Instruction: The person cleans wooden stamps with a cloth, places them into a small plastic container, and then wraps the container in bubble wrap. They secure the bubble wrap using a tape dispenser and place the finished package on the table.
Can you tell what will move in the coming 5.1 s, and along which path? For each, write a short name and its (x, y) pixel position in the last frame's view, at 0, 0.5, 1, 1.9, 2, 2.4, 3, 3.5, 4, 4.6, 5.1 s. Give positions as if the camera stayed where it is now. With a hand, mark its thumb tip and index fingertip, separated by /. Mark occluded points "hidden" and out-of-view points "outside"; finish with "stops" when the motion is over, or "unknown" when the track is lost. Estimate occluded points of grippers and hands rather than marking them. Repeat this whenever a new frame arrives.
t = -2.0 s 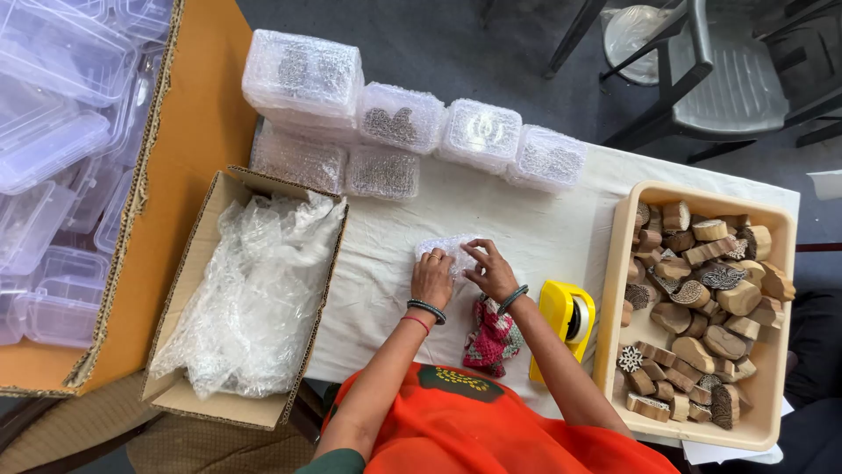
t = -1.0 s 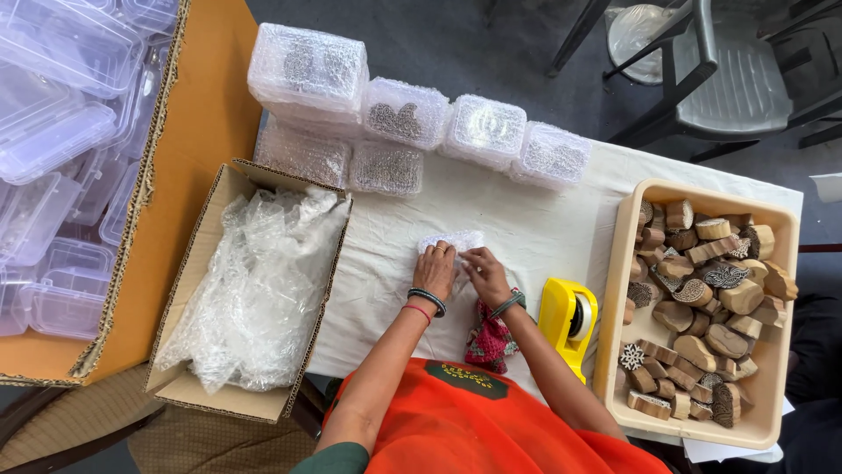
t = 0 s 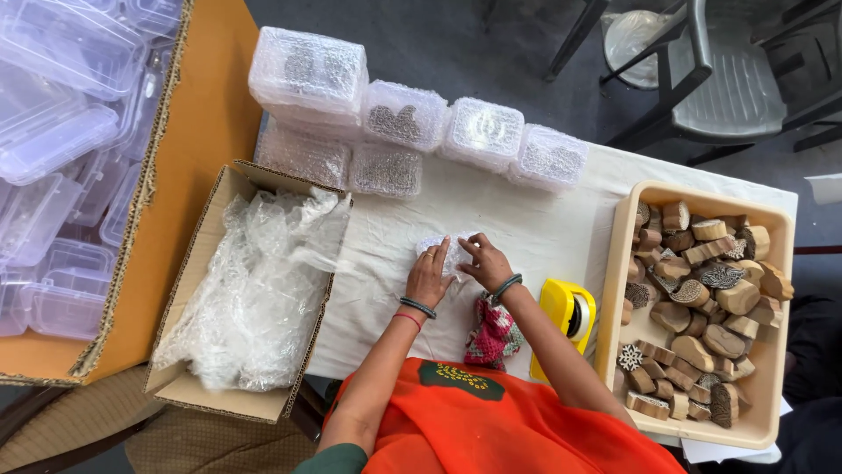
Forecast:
left hand: (453, 278)/(447, 237) (458, 279)/(453, 254) (455, 278)/(450, 260) (450, 275)/(453, 257) (450, 274)/(453, 256) (452, 273)/(453, 258) (449, 270)/(445, 254) (451, 279)/(451, 260) stops
right hand: (457, 268)/(458, 241) (457, 262)/(459, 235) (464, 270)/(455, 241) (467, 283)/(465, 263) (464, 286)/(462, 272) (459, 282)/(457, 277) (458, 277)/(451, 243) (457, 275)/(452, 243) (498, 285)/(500, 270) (579, 367)/(578, 364) (576, 361)/(575, 364)

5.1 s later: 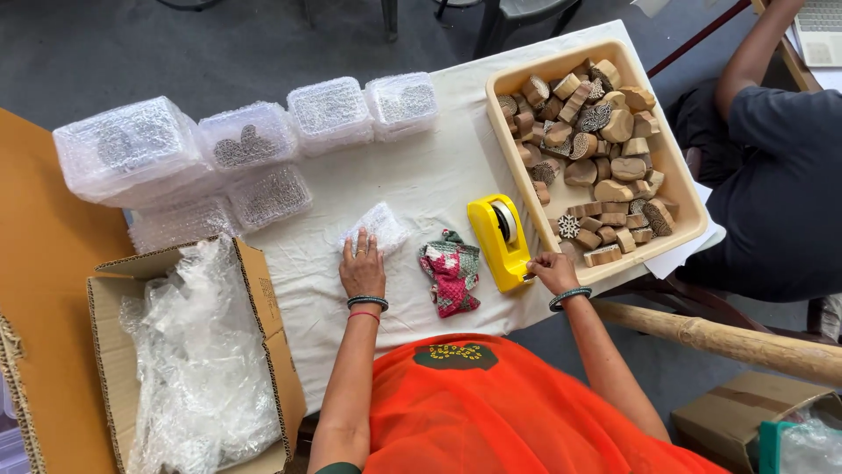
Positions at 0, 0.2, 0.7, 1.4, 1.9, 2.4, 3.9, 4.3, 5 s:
right hand: (528, 263)/(529, 267) (529, 264)/(530, 267) (546, 286)/(546, 291) (541, 299)/(535, 298) (536, 303)/(534, 300) (533, 293)/(531, 296) (387, 244)/(378, 231) (386, 244)/(388, 240) (371, 236)/(381, 231)

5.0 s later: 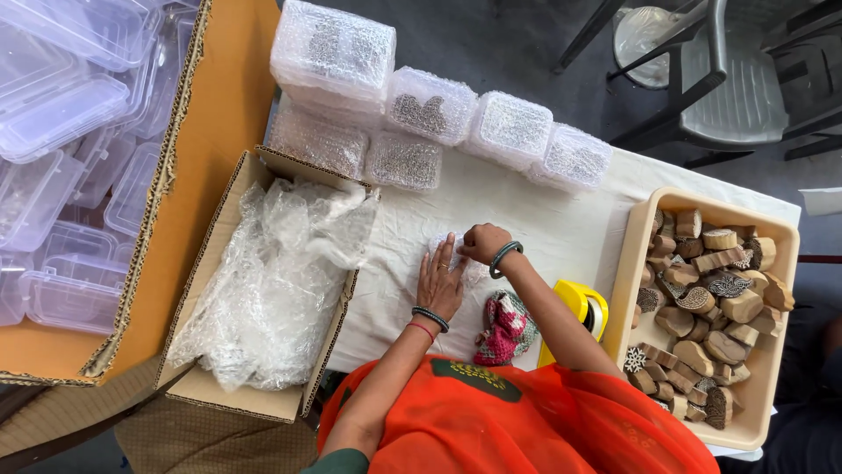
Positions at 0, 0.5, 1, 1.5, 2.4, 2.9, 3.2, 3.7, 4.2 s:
right hand: (459, 250)/(468, 250) (462, 247)/(471, 247) (499, 218)/(495, 219) (487, 259)/(502, 242) (494, 237)/(495, 235) (561, 275)/(562, 276) (615, 359)/(615, 359) (577, 358)/(574, 358) (592, 367)/(591, 367)

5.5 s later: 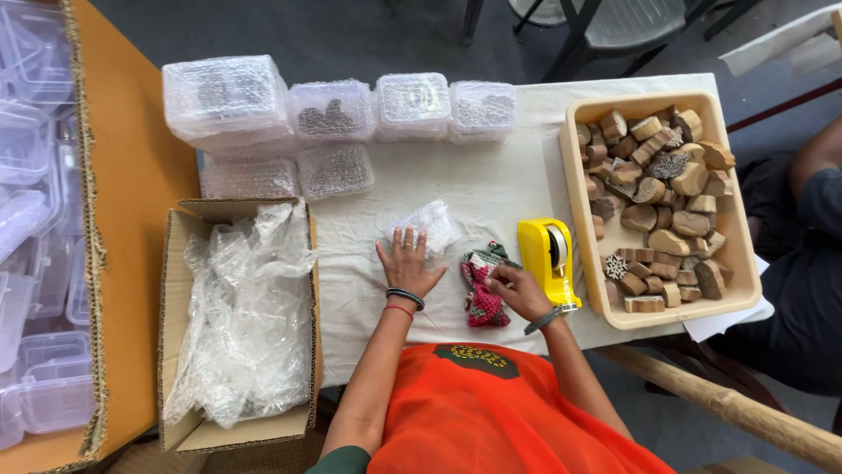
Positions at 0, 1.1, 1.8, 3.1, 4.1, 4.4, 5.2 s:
left hand: (443, 263)/(424, 233) (438, 262)/(419, 237) (425, 250)/(419, 240) (424, 253)/(420, 239) (421, 251)/(418, 246) (420, 256)/(419, 246) (421, 249)/(416, 247)
right hand: (487, 283)/(491, 284) (431, 245)/(443, 251) (449, 243)/(448, 246) (431, 246)/(437, 255) (424, 243)/(428, 254) (425, 245)/(432, 257) (433, 251)/(429, 257)

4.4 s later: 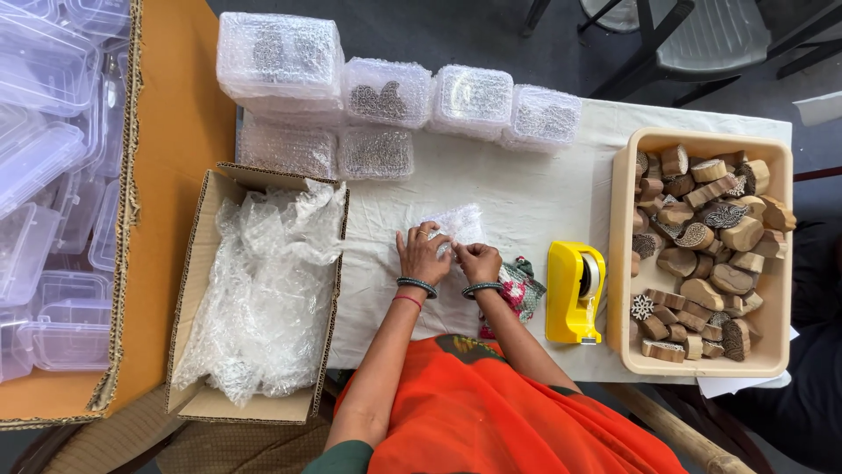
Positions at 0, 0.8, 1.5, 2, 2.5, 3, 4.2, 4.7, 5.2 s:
left hand: (449, 252)/(449, 242) (451, 245)/(446, 242) (448, 246)/(445, 242) (431, 248)/(439, 233) (426, 246)/(428, 227) (448, 254)/(442, 225) (460, 245)/(452, 210) (453, 240)/(447, 216) (453, 242)/(448, 216)
right hand: (454, 241)/(459, 254) (462, 247)/(456, 253) (468, 259)/(477, 262) (596, 306)/(594, 304) (591, 315)/(593, 316) (597, 316)/(593, 319) (548, 312)/(552, 312) (450, 207)/(449, 209) (446, 209)/(451, 202)

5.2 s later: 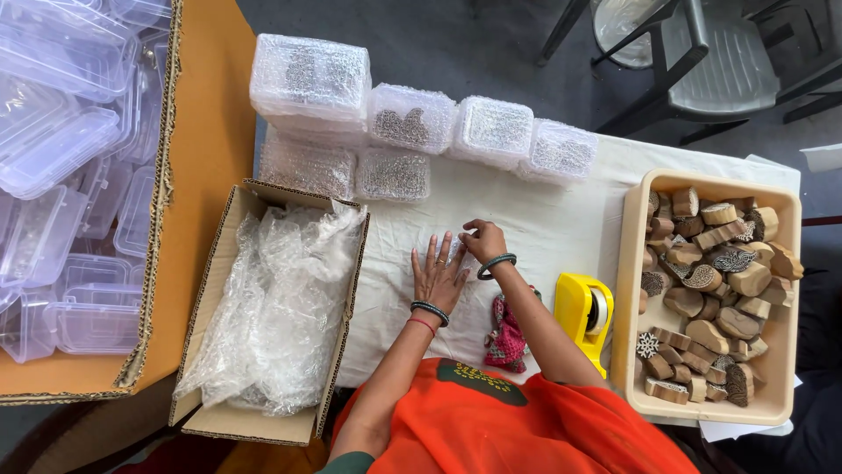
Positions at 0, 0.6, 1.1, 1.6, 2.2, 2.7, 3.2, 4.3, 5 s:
small bubble-wrapped plastic container: (454, 257) (454, 259) (460, 264) (468, 251) (462, 279) (461, 275) (471, 266) (616, 196) (594, 215)
left hand: (466, 269)/(462, 243) (463, 272)/(461, 250) (446, 267)/(446, 254) (419, 245)/(428, 245) (438, 277)/(422, 259) (440, 269)/(430, 261) (446, 260)/(441, 249) (425, 282)/(432, 286) (429, 285)/(436, 292)
right hand: (460, 236)/(464, 228) (461, 246)/(475, 241) (503, 257)/(513, 256) (510, 256)/(505, 246) (497, 288)/(500, 269) (489, 276)/(498, 271) (502, 274)/(503, 267) (627, 221)/(632, 223) (586, 234)/(581, 238)

